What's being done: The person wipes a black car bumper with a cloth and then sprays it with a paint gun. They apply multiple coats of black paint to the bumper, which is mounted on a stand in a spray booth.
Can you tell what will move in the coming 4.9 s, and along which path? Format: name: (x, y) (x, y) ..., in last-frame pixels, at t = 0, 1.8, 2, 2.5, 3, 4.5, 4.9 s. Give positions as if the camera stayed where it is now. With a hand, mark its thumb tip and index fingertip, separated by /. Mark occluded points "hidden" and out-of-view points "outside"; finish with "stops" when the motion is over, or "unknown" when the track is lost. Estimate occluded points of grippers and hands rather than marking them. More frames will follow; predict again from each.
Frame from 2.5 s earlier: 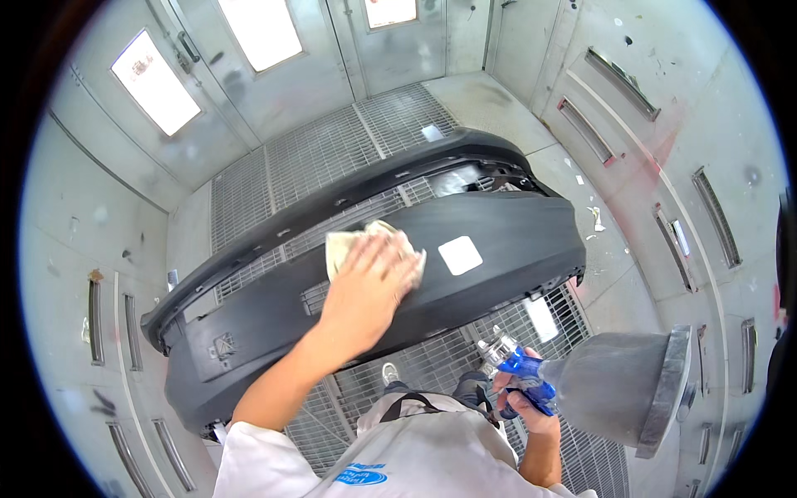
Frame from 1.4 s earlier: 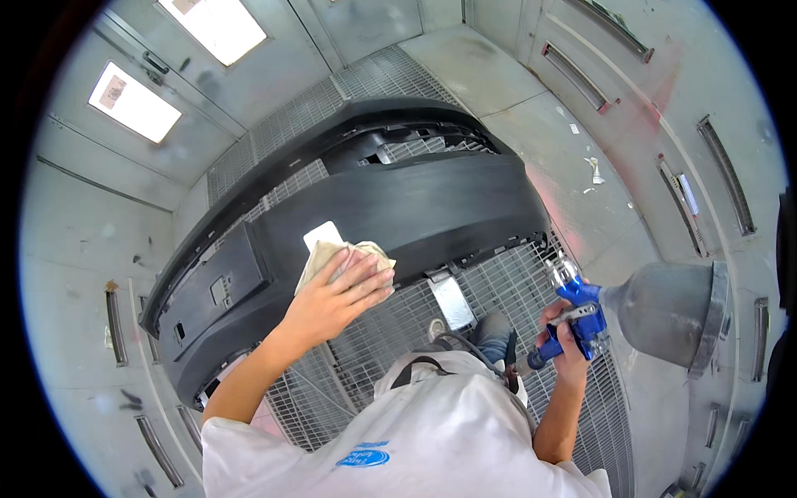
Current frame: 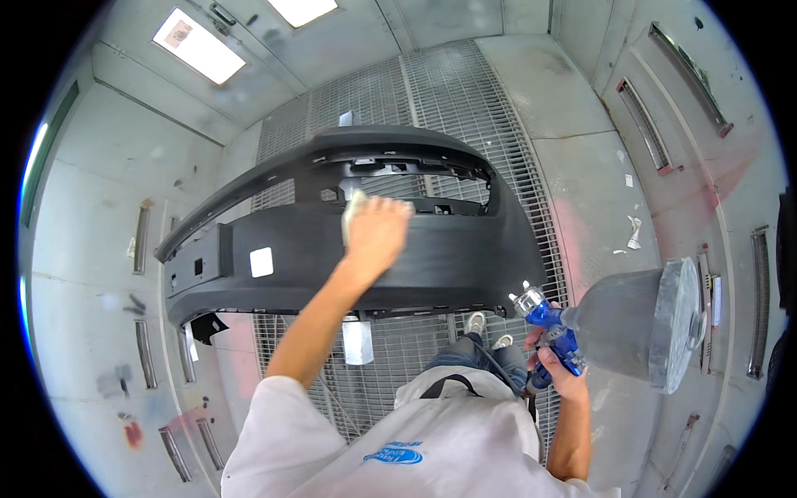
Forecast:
cream wiping cloth: (356, 214) (238, 223) (296, 219) (462, 243) (412, 278) (483, 188) (521, 273)
blue spray gun with grey cup: (610, 329) (600, 173) (594, 139) (572, 123) (601, 143) (635, 151) (638, 172)
left hand: (407, 215)/(397, 215) (259, 210)/(254, 215) (320, 213)/(305, 207) (478, 248)/(466, 224) (438, 262)/(414, 261) (496, 189)/(485, 177) (526, 283)/(527, 264)
right hand: (539, 350)/(553, 304) (570, 241)/(558, 236) (577, 210)/(548, 185) (586, 190)/(550, 176) (612, 217)/(580, 200) (629, 195)/(612, 184) (633, 208)/(617, 200)

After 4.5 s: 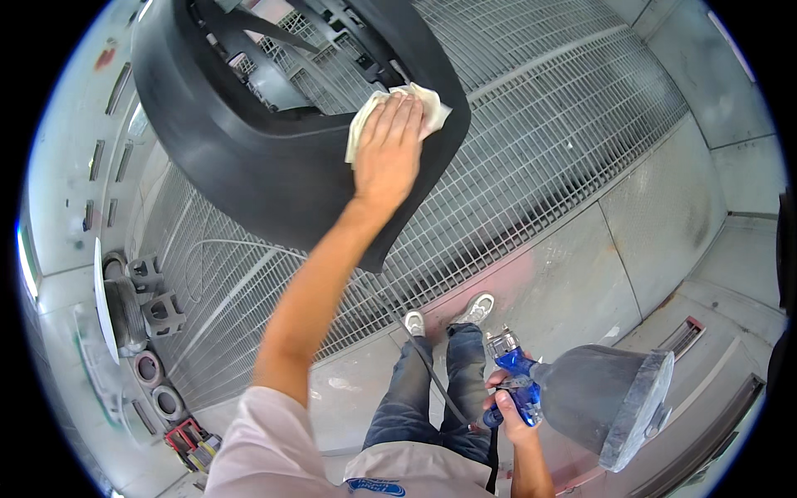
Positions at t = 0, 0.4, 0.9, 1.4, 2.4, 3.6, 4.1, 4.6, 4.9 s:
cream wiping cloth: (398, 115) (353, 236) (379, 256) (275, 220) (415, 196) (358, 3) outside outside outside
blue spray gun with grey cup: (583, 396) (553, 398) (481, 439) (436, 429) (576, 410) (702, 22) hidden hidden hidden
left hand: (416, 138)/(420, 109) (342, 248)/(369, 240) (370, 268)/(389, 260) (268, 242)/(297, 236) (406, 210)/(426, 194) (389, 22)/outside outside outside outside
right hand: (496, 393)/(522, 353) (479, 399)/(503, 363) (416, 417)/(446, 390) (375, 412)/(402, 386) (518, 387)/(530, 349) (728, 67)/(679, 55) unknown

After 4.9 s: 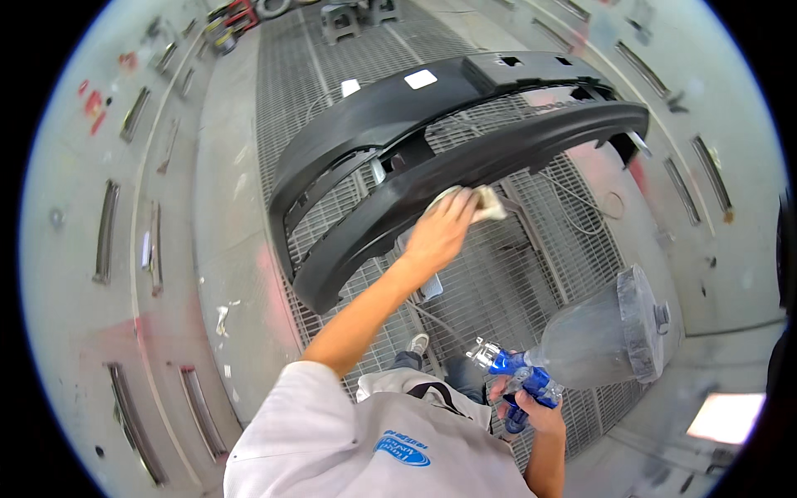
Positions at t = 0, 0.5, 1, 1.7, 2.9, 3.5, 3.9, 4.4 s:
cream wiping cloth: (474, 204) (274, 270) (467, 137) (371, 46) (390, 169) (618, 61) (571, 72) (563, 62)
blue spray gun with grey cup: (578, 351) (616, 301) (646, 264) (635, 194) (634, 169) (666, 197) (671, 200) (663, 195)
left hand: (462, 224)/(472, 197) (300, 280)/(295, 271) (509, 129)/(495, 131) (390, 78)/(386, 63) (406, 179)/(395, 173) (609, 70)/(617, 57) (566, 86)/(577, 81) (566, 81)/(571, 74)
right hand: (514, 392)/(511, 364) (584, 352)/(570, 325) (618, 307)/(600, 285) (618, 233)/(596, 219) (626, 207)/(606, 205) (652, 222)/(638, 215) (663, 221)/(646, 218) (654, 216)/(639, 208)

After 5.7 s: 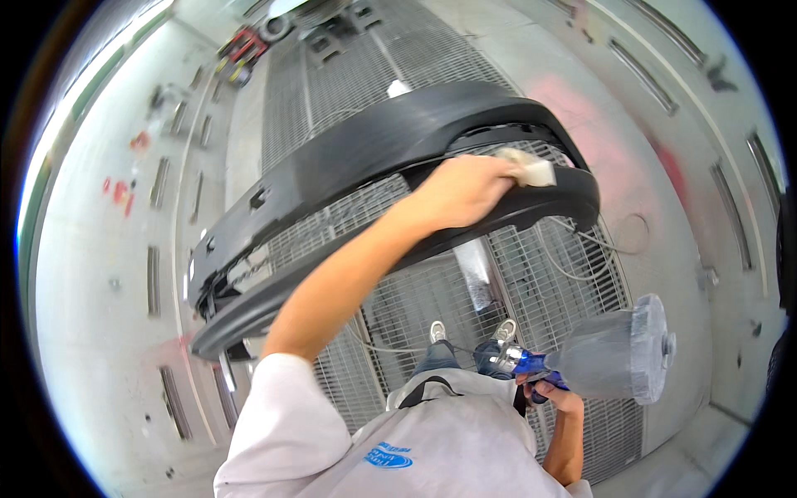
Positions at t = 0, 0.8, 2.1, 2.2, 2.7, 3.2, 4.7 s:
cream wiping cloth: (526, 168) (207, 316) (462, 213) (410, 235) (222, 344) (229, 306) (577, 212)
blue spray gun with grey cup: (595, 359) (479, 366) (565, 423) (553, 413) (421, 419) (451, 436) (656, 354)
left hand: (504, 176)/(509, 168) (219, 327)/(209, 318) (456, 253)/(479, 229) (410, 271)/(429, 250) (237, 356)/(234, 347) (253, 315)/(241, 303) (559, 234)/(568, 226)
right hand: (536, 385)/(529, 359) (438, 409)/(439, 390) (501, 446)/(502, 423) (490, 441)/(491, 417) (393, 446)/(399, 425) (405, 456)/(409, 440) (625, 353)/(625, 343)

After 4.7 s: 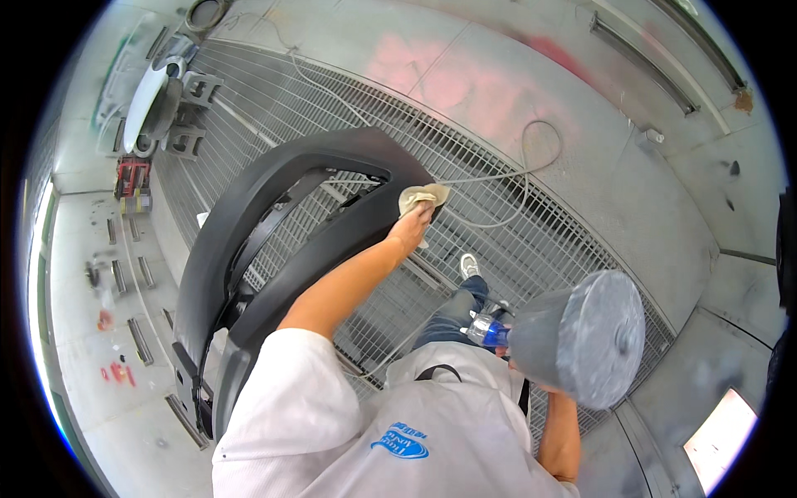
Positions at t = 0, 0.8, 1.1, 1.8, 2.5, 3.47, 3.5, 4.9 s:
cream wiping cloth: (423, 200) (281, 270) (372, 205) (297, 273) (225, 247) (268, 165) (275, 161) (369, 145)
blue spray gun with grey cup: (560, 339) (525, 163) (519, 145) (481, 140) (471, 150) (502, 156) (507, 157) (548, 203)
left hand: (414, 237)/(423, 220) (316, 266)/(302, 246) (397, 208)/(389, 194) (326, 291)/(329, 266) (250, 271)/(251, 254) (288, 164)/(287, 160) (295, 159)/(293, 156) (392, 148)/(386, 151)
right hand: (510, 358)/(509, 344) (518, 221)/(506, 214) (509, 205)/(499, 198) (476, 201)/(468, 199) (469, 213)/(462, 211) (468, 216)/(464, 210) (470, 217)/(466, 211) (503, 216)/(498, 223)

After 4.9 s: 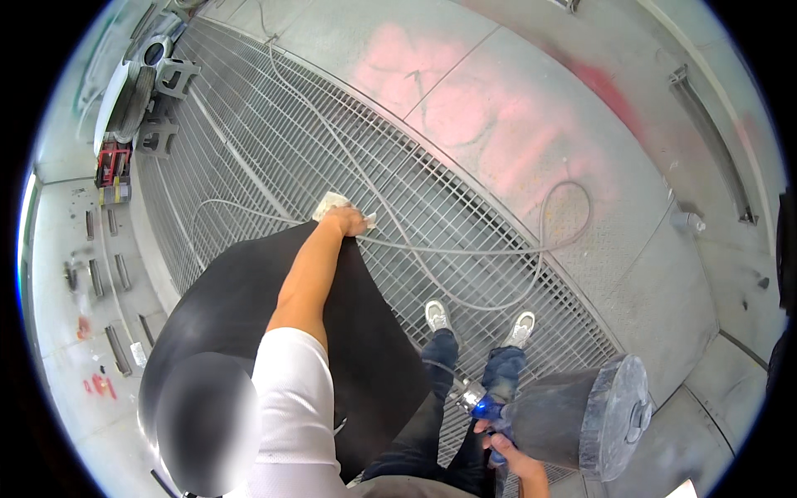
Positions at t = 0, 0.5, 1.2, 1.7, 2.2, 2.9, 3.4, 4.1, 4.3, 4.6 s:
cream wiping cloth: (339, 210) (377, 297) (267, 279) (427, 341) (364, 435) (216, 353) outside (217, 492) outside outside
blue spray gun with grey cup: (560, 416) (559, 419) (581, 430) (601, 447) (613, 440) (609, 475) outside outside outside outside
left hand: (370, 219)/(362, 217) (391, 344)/(408, 327) (292, 323)/(292, 295) (422, 392)/(427, 383) (349, 478)/(367, 457) (233, 404)/(234, 383) outside (261, 497)/outside outside outside
right hand: (497, 431)/(490, 420) (493, 441)/(498, 413) (522, 443)/(514, 428) (530, 464)/(525, 432) (531, 479)/(530, 447) outside/(502, 480) outside outside outside outside

